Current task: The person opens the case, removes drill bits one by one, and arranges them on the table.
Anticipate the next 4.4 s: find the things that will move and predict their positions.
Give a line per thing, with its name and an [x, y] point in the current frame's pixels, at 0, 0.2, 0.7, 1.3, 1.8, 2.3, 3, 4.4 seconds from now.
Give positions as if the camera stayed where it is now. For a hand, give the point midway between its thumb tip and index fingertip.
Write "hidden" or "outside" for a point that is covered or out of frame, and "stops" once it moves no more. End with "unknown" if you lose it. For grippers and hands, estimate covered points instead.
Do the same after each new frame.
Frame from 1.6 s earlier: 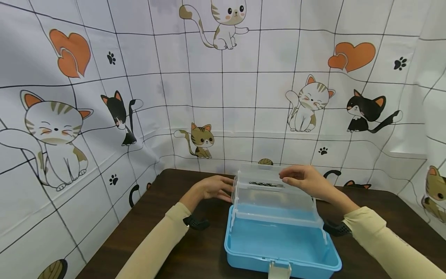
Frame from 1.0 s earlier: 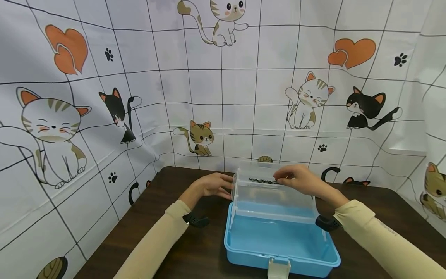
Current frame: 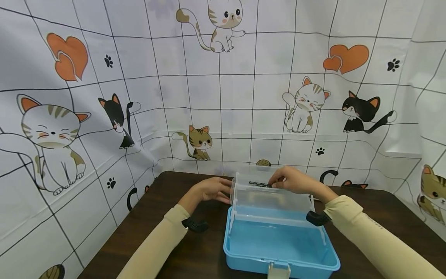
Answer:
large dark twist drill bit: [263, 184] [262, 184] [265, 178] [283, 169] [307, 173] [321, 175] [327, 192] [325, 203]
right hand: [268, 186] [268, 185] [270, 179] [289, 172] [312, 175] [326, 180] [331, 194] [328, 203]

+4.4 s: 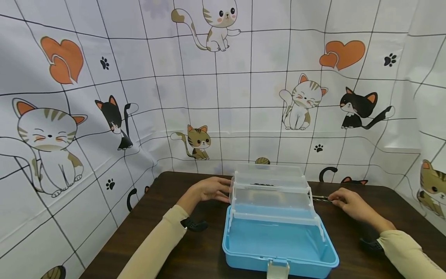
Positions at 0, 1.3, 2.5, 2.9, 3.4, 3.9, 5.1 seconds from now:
right hand: [327, 200] [326, 194] [301, 177] [287, 175] [274, 180] [267, 183] [272, 184]

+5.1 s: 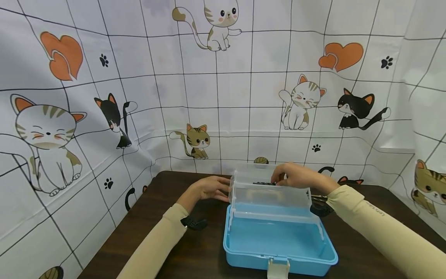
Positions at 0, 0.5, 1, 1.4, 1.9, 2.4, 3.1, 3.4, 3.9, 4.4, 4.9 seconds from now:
short dark twist drill bit: [266, 183] [266, 183] [267, 183] [268, 183] [268, 183] [268, 181] [269, 181] [271, 180] [277, 181] [284, 179] [293, 180]
right hand: [271, 183] [271, 184] [273, 185] [272, 184] [271, 183] [270, 181] [271, 181] [274, 181] [280, 181] [288, 180] [297, 180]

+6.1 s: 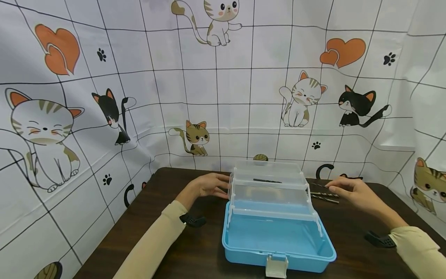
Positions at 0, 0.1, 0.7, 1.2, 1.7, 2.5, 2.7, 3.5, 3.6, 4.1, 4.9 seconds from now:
short dark twist drill bit: [319, 184] [321, 186] [323, 196] stops
right hand: [324, 188] [325, 189] [326, 197] [321, 198] [322, 199] [322, 201] [322, 201] [322, 199] [322, 199] [320, 194] [309, 182]

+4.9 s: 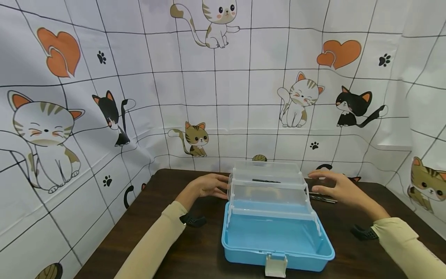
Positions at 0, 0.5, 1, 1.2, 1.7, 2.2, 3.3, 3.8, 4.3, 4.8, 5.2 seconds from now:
thin black drill bit: [266, 181] [266, 181] [266, 181] [266, 181] [265, 181] [265, 182] [268, 181] [271, 181] [271, 179] [275, 172] [289, 171]
right hand: [307, 181] [281, 170] [270, 178] [270, 179] [268, 182] [267, 182] [271, 182] [273, 181] [273, 179] [280, 174] [295, 172]

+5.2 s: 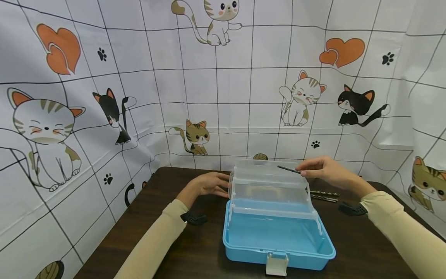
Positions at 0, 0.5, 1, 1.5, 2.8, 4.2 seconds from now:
thin black drill bit: [290, 170] [306, 175] [321, 180] [321, 192] stops
right hand: [296, 171] [312, 176] [329, 182] [328, 193] [322, 200] [320, 186]

